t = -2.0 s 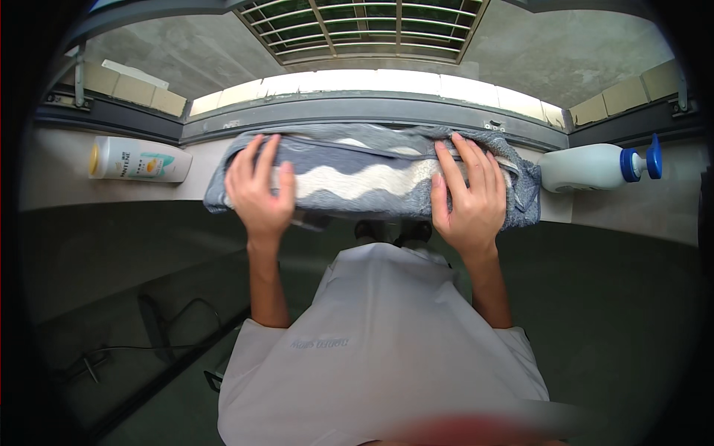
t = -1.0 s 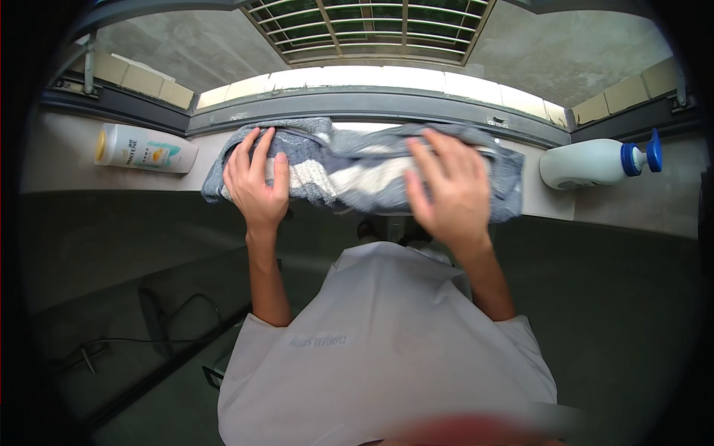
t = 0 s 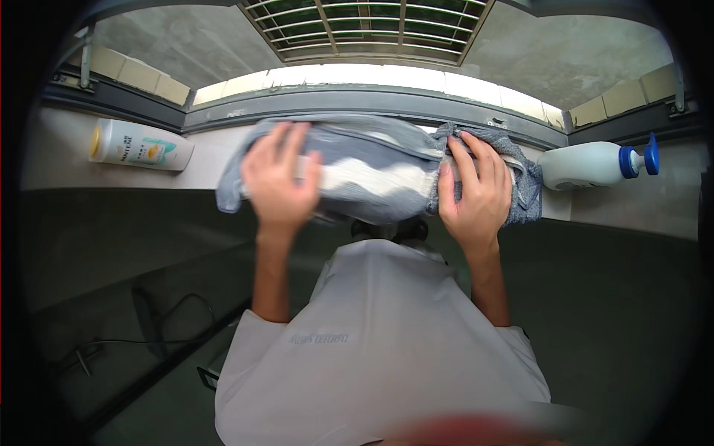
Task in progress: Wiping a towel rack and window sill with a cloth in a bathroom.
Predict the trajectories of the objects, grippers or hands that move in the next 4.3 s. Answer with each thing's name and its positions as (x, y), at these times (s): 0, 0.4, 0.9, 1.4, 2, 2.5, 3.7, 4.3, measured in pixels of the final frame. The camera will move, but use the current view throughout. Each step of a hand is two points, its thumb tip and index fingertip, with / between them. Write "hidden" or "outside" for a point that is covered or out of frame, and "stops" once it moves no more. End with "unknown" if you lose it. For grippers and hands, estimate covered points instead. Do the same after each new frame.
blue-gray towel with white wavy stripes: (377, 169) (353, 164) (312, 170) (364, 167) (379, 168) (302, 173) (368, 164) (385, 167)
left hand: (316, 160)/(306, 128) (273, 158)/(264, 131) (278, 156)/(270, 127) (306, 161)/(298, 130) (342, 167)/(333, 131) (250, 162)/(237, 137) (298, 156)/(268, 130) (362, 175)/(347, 134)
right hand: (446, 169)/(450, 141) (427, 167)/(428, 138) (333, 174)/(335, 151) (447, 166)/(451, 140) (423, 169)/(429, 140) (314, 190)/(311, 157) (436, 172)/(439, 140) (429, 174)/(439, 140)

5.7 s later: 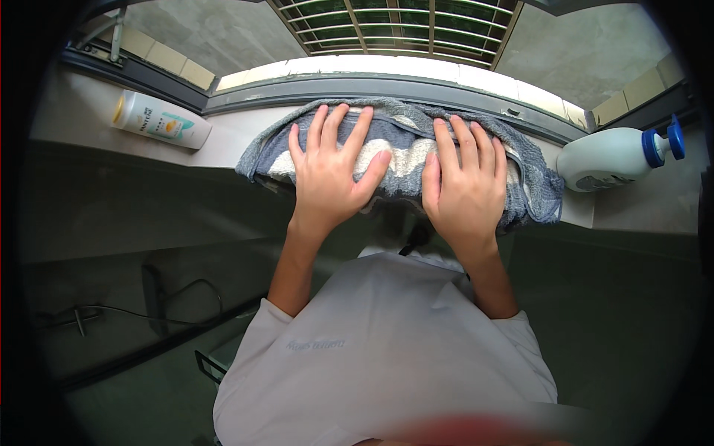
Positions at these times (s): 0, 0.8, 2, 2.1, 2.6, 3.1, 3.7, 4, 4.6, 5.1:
blue-gray towel with white wavy stripes: (399, 152) (401, 162) (329, 161) (323, 159) (333, 160) (399, 166) (428, 169) (373, 158) (298, 151) (362, 153)
left hand: (381, 159)/(371, 115) (368, 176)/(362, 137) (269, 177)/(264, 149) (260, 175)/(257, 146) (304, 182)/(279, 144) (388, 192)/(364, 140) (411, 202)/(409, 144) (356, 192)/(346, 133) (284, 183)/(263, 132) (333, 188)/(313, 126)
right hand: (433, 161)/(441, 128) (425, 180)/(429, 145) unknown

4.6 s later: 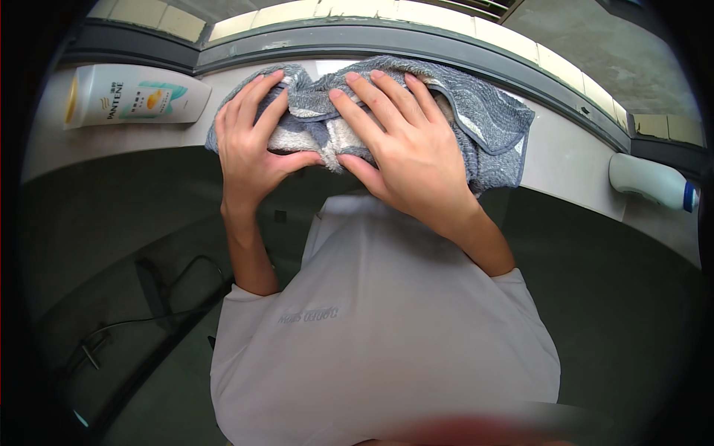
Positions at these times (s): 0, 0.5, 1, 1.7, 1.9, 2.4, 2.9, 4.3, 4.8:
blue-gray towel with white wavy stripes: (346, 117) (436, 126) (491, 139) (446, 127) (429, 124) (424, 125) (422, 135) (401, 206) (391, 234)
left hand: (321, 155)/(290, 92) (391, 163)/(372, 87) (461, 183)/(447, 93) (411, 177)/(391, 85) (394, 177)/(372, 84) (381, 152)/(354, 91) (356, 141)/(344, 104) (330, 202)/(318, 191) (415, 229)/(399, 196)
right hand: (350, 158)/(338, 98) (457, 179)/(487, 113) (505, 191)/(542, 132) (467, 166)/(508, 110) (451, 164)/(492, 104) (439, 149)/(476, 107) (482, 162)/(506, 122) (475, 187)/(482, 187) (424, 228)/(420, 225)

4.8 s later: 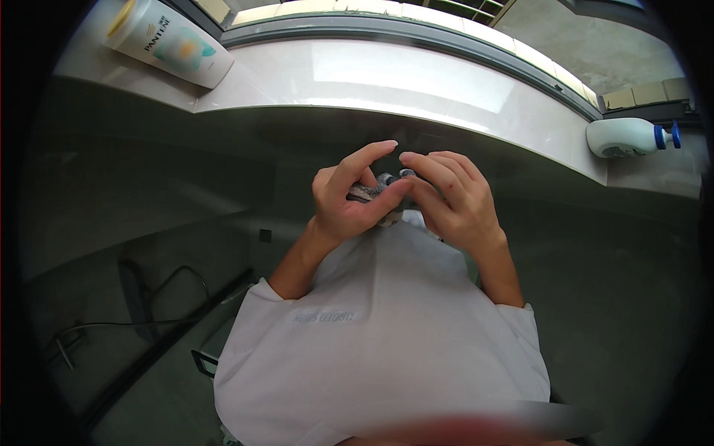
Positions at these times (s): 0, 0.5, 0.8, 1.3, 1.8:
blue-gray towel with white wavy stripes: (383, 188) (387, 188) (379, 197) (371, 208) (368, 200)
left hand: (405, 184)/(389, 145) (403, 185)/(405, 163) (403, 188)/(407, 173) (402, 191)/(404, 182) (400, 178)/(407, 168)
right hand: (413, 186)/(410, 180) (406, 197)/(404, 192) stops

